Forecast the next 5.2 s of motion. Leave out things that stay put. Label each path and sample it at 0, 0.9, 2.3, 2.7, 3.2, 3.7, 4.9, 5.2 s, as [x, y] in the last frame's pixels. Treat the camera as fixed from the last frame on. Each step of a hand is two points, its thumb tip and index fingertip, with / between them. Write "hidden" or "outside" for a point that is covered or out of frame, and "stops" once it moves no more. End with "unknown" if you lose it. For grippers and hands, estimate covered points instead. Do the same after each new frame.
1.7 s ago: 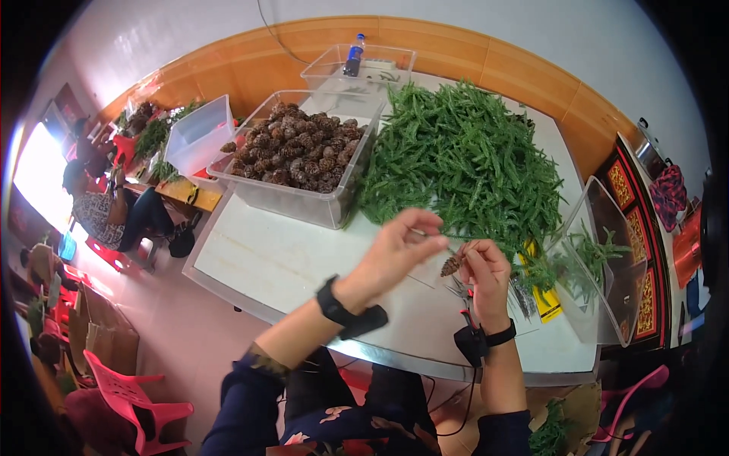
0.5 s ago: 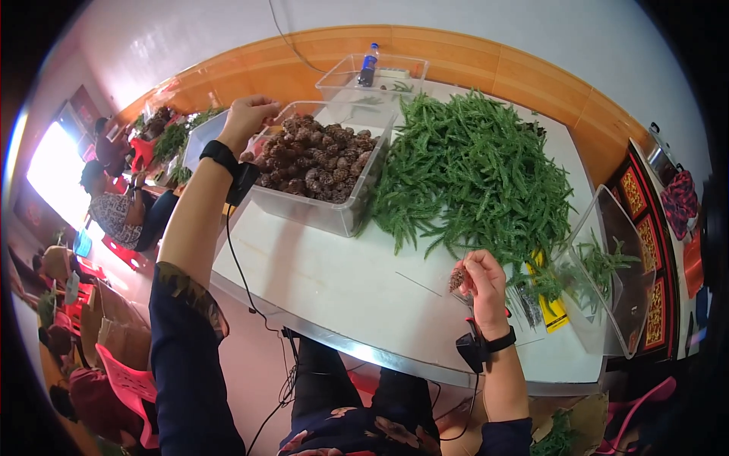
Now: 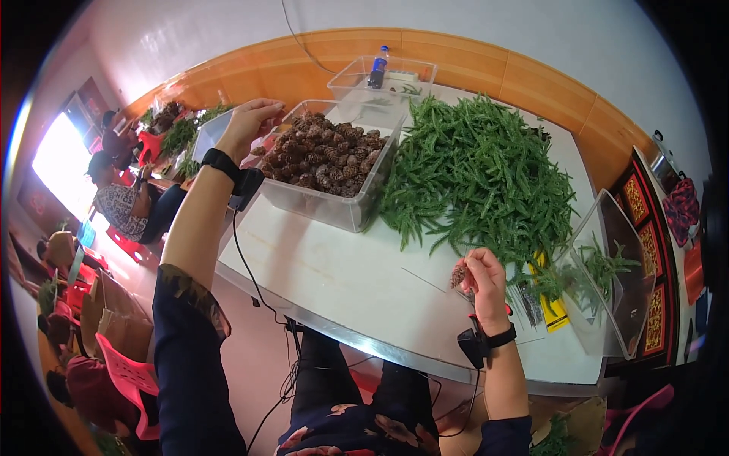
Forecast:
small brown pine cone: [458, 275] [456, 277] [519, 273] [511, 270] [498, 273] [488, 278] [475, 293] [499, 276]
green artificial pine sprig: hidden hidden hidden [444, 229] [432, 243] [429, 245] [422, 243] [432, 239]
left hand: [279, 105]/[282, 107] [282, 118]/[282, 114] [447, 247]/[446, 238] [452, 241]/[439, 231] [421, 222]/[434, 223] [420, 233]/[426, 231] [411, 225]/[418, 214] [417, 234]/[428, 224]
right hand: [471, 258]/[468, 263] [470, 259]/[465, 264] [529, 251]/[523, 251] [521, 248]/[514, 248] [508, 253]/[500, 254] [494, 258]/[488, 260] [473, 275]/[469, 277] [505, 258]/[497, 257]

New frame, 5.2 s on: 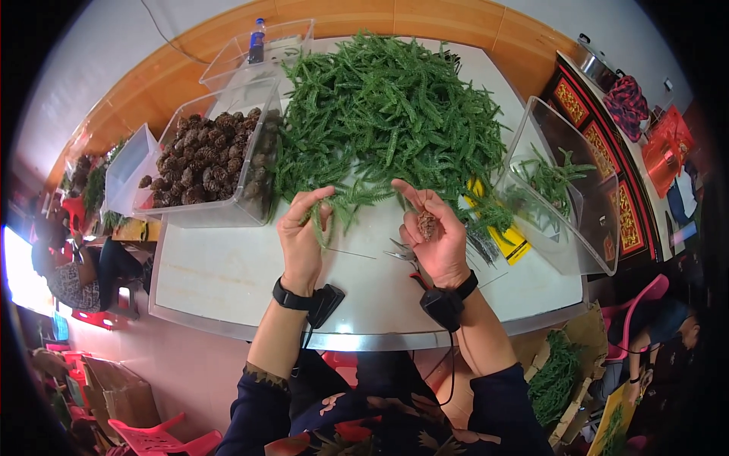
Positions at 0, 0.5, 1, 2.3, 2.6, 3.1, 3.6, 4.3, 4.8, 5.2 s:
small brown pine cone: [428, 226] [402, 238] [400, 247] hidden hidden hidden hidden hidden hidden hidden
green artificial pine sprig: [341, 206] [360, 218] [367, 235] [360, 217] [369, 231] [371, 226] [370, 215] [370, 216] stops
left hand: [322, 207]/[329, 192] [338, 223]/[350, 200] [359, 228]/[359, 214] [337, 214]/[336, 201] [344, 206]/[336, 181] [360, 222]/[363, 214] [348, 215]/[354, 210] [353, 218]/[357, 216] [353, 219]/[352, 218] [350, 216]/[353, 221]
right hand: [429, 202]/[419, 205] [401, 216]/[393, 219] [392, 236]/[392, 237] [371, 242]/[372, 241] [385, 245]/[385, 240] [384, 236]/[387, 231] [388, 227]/[390, 223] [382, 232]/[383, 228] stops

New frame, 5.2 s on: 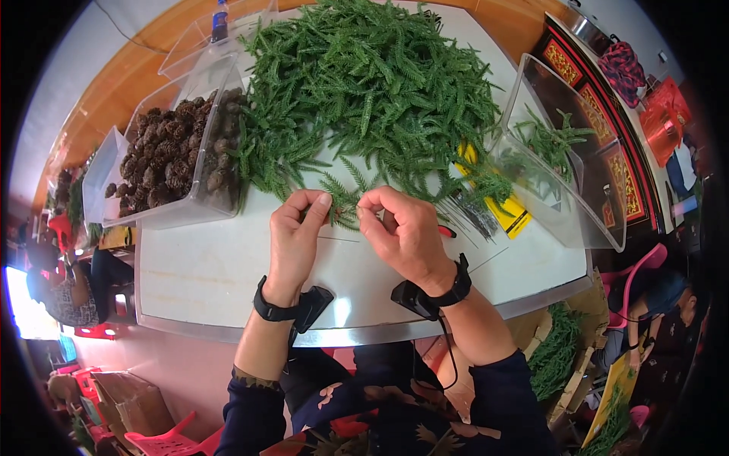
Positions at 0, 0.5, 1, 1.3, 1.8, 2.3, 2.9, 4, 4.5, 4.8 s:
small brown pine cone: hidden hidden [358, 218] [358, 213] [352, 222] [359, 224] [345, 283] [335, 339] [348, 344] [351, 355]
green artificial pine sprig: [344, 199] [346, 200] [342, 201] [346, 195] [344, 199] [352, 199] [333, 258] [332, 315] [339, 321] [354, 336]
left hand: [326, 197]/[331, 202] [331, 200]/[332, 203] [335, 204]/[339, 199] [343, 211]/[345, 205] [343, 212]/[341, 204] [351, 213]/[349, 201] [328, 271]/[329, 261] [331, 322]/[331, 315] [346, 328]/[347, 320] [351, 333]/[353, 326]
right hand: [363, 214]/[365, 207] [362, 215]/[364, 210] [348, 226]/[354, 197] [349, 223]/[365, 185] [356, 215]/[364, 188] [365, 204]/[364, 191] [349, 264]/[342, 255] [346, 312]/[343, 305] [351, 314]/[349, 311] [358, 326]/[341, 328]

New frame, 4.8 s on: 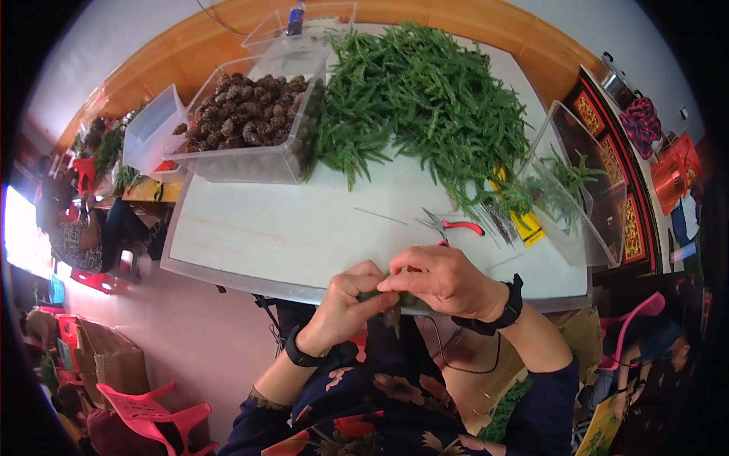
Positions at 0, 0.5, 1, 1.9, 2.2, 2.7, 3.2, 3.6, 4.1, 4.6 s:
small brown pine cone: [391, 316] [387, 322] [384, 321] [385, 294] [377, 293] [382, 293] [382, 294] [379, 305] [375, 319] [374, 325]
green artificial pine sprig: [396, 299] [401, 310] [400, 309] [391, 276] [386, 277] [389, 273] [383, 273] [391, 309] [398, 318] [396, 322]
red-handled needle-nose pliers: [442, 226] [442, 226] [442, 226] [442, 226] [445, 230] [448, 231] [411, 244] [423, 288] stops
left hand: [392, 297]/[394, 292] [394, 302]/[394, 303] [389, 304]/[390, 305] [383, 278]/[383, 275] [379, 272]/[376, 273] [381, 272]/[378, 275] [382, 278]/[381, 273] [386, 294]/[388, 294] [388, 303]/[388, 304] [390, 308]/[388, 311]
right hand: [403, 288]/[392, 285] [407, 297]/[397, 293] [403, 293]/[396, 287] [458, 261]/[460, 221] [459, 247]/[456, 222] [439, 244]/[443, 232] [394, 274]/[393, 277] [424, 299]/[417, 278] [433, 299]/[414, 266] [438, 296]/[415, 268]

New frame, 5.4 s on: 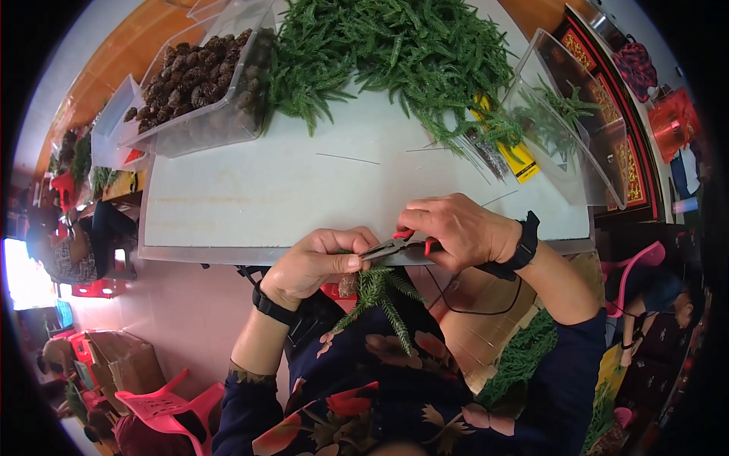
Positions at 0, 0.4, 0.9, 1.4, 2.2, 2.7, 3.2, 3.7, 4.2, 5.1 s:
small brown pine cone: [346, 287] [351, 283] [357, 278] [347, 314] [349, 308] [336, 288] [334, 326] [334, 321] hidden hidden
green artificial pine sprig: [372, 288] [365, 240] [371, 263] [377, 320] [381, 315] [357, 269] [364, 328] [362, 323] [359, 279] [341, 257]
red-handled needle-nose pliers: [400, 243] [404, 238] [407, 233] [399, 264] [408, 265] [395, 237] [391, 271] [399, 278] [405, 237] [428, 154]
left hand: [361, 260]/[363, 268] [356, 230]/[354, 228] [358, 250]/[360, 251] [361, 286]/[370, 280] [371, 280]/[375, 280] [344, 251]/[347, 255] [349, 291]/[356, 292] [352, 290]/[357, 286] [360, 250]/[358, 243] [329, 226]/[338, 225]
right hand: [419, 256]/[409, 237] [431, 257]/[432, 245] [428, 239]/[409, 212] [417, 264]/[400, 249] [424, 257]/[412, 243] [414, 256]/[401, 233] [409, 263]/[389, 252] [418, 284]/[412, 270] [420, 251]/[426, 238] [426, 177]/[440, 159]

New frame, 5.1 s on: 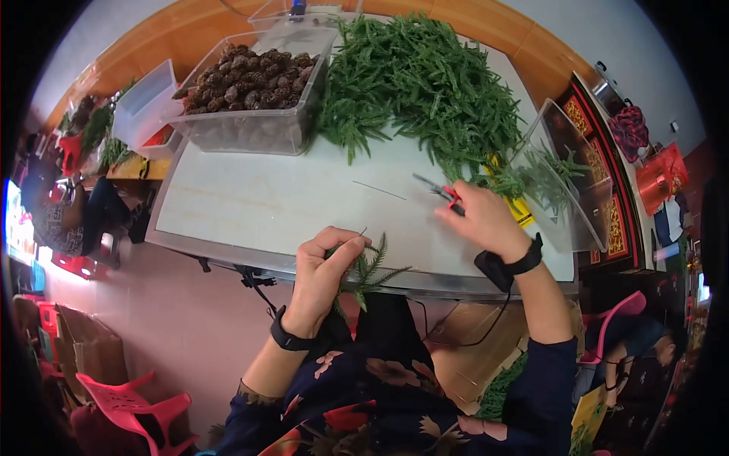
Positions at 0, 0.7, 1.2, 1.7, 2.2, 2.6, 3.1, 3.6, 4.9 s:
green artificial pine sprig: [364, 274] [372, 260] [369, 256] [378, 251] [384, 247] [387, 253] [385, 260] [388, 262] [386, 272]
red-handled needle-nose pliers: [447, 195] [412, 245] [403, 240] [410, 221] [434, 216] [423, 240] [418, 245] [416, 249] [408, 249]
left hand: [358, 244]/[365, 244] [365, 230]/[368, 228] [363, 225]/[364, 225] [374, 230]/[377, 221] [376, 235]/[380, 219] [380, 240]/[382, 226] [377, 247]/[379, 234] [379, 247]/[382, 234] [379, 258]/[380, 246]
right hand: [442, 215]/[454, 201] [407, 271]/[418, 252] [399, 262]/[416, 248] [424, 233]/[435, 217] [441, 240]/[448, 214] [429, 270]/[417, 247] [424, 274]/[417, 256] [423, 273]/[437, 259] [412, 272]/[420, 252]

